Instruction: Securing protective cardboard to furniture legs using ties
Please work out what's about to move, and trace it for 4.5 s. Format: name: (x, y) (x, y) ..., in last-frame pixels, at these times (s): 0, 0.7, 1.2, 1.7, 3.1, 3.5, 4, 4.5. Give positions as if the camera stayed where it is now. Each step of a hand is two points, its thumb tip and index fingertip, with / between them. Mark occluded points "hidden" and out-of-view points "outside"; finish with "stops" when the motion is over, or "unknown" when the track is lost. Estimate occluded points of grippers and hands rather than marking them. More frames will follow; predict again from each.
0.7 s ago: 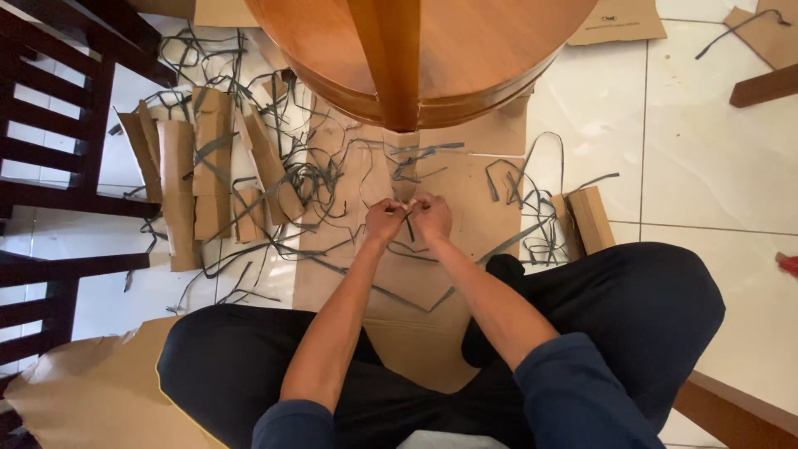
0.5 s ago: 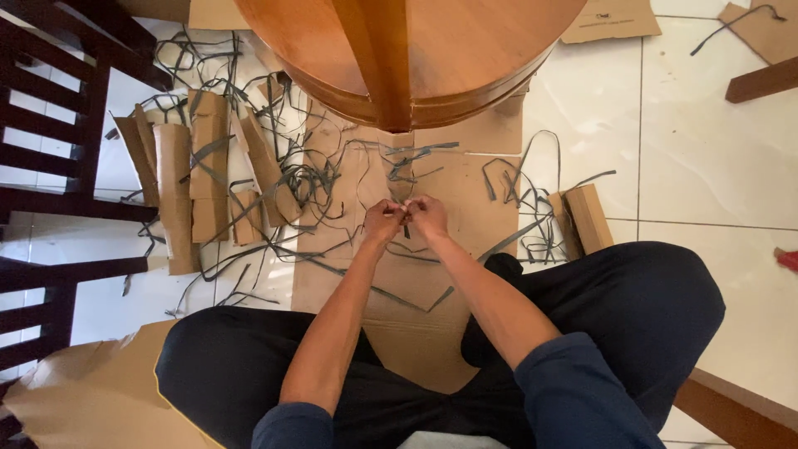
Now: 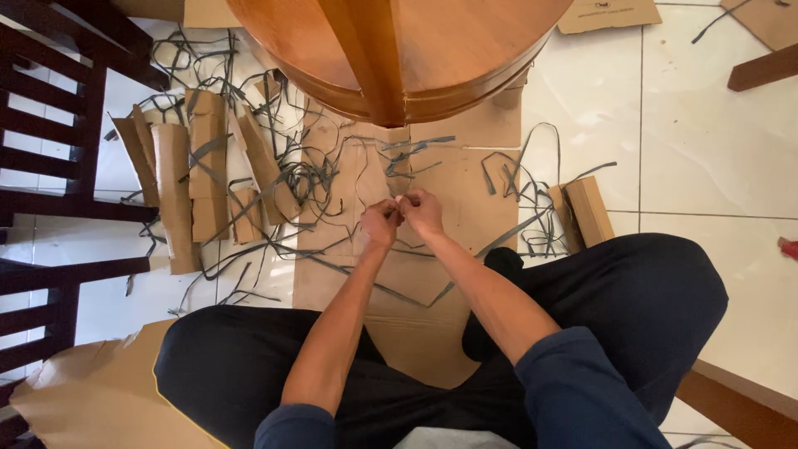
short dark gray tie strip: (399, 207) (399, 202) (400, 195) (397, 196) (397, 184) (401, 184) (400, 179) (398, 191)
left hand: (399, 209)/(404, 213) (388, 212)/(398, 209) (391, 196)/(393, 197) (393, 193)/(393, 195) (375, 190)/(372, 186) (395, 185)/(389, 187) (387, 185)/(388, 188) (398, 181)/(393, 185)
right hand: (398, 198)/(401, 199) (408, 197)/(407, 195) (409, 200)/(405, 193) (402, 191)/(399, 196) (422, 183)/(423, 176) (412, 183)/(417, 177) (420, 182)/(420, 173) (402, 188)/(401, 197)

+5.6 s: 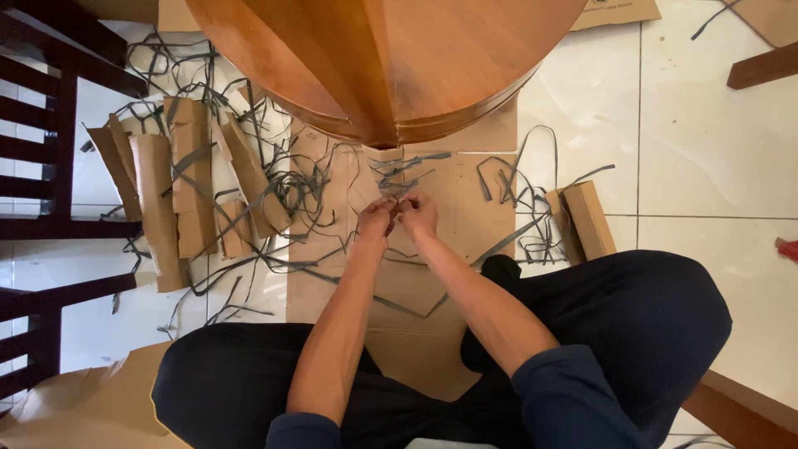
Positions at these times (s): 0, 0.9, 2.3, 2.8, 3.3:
left hand: (393, 200)/(388, 200) (391, 202)/(389, 201) (375, 199)/(376, 199) (353, 209)/(349, 201) (207, 192)/(206, 187)
right hand: (402, 199)/(403, 199) (400, 196)/(405, 195) (419, 191)/(418, 193) (425, 213)/(426, 213) (540, 124)/(540, 121)

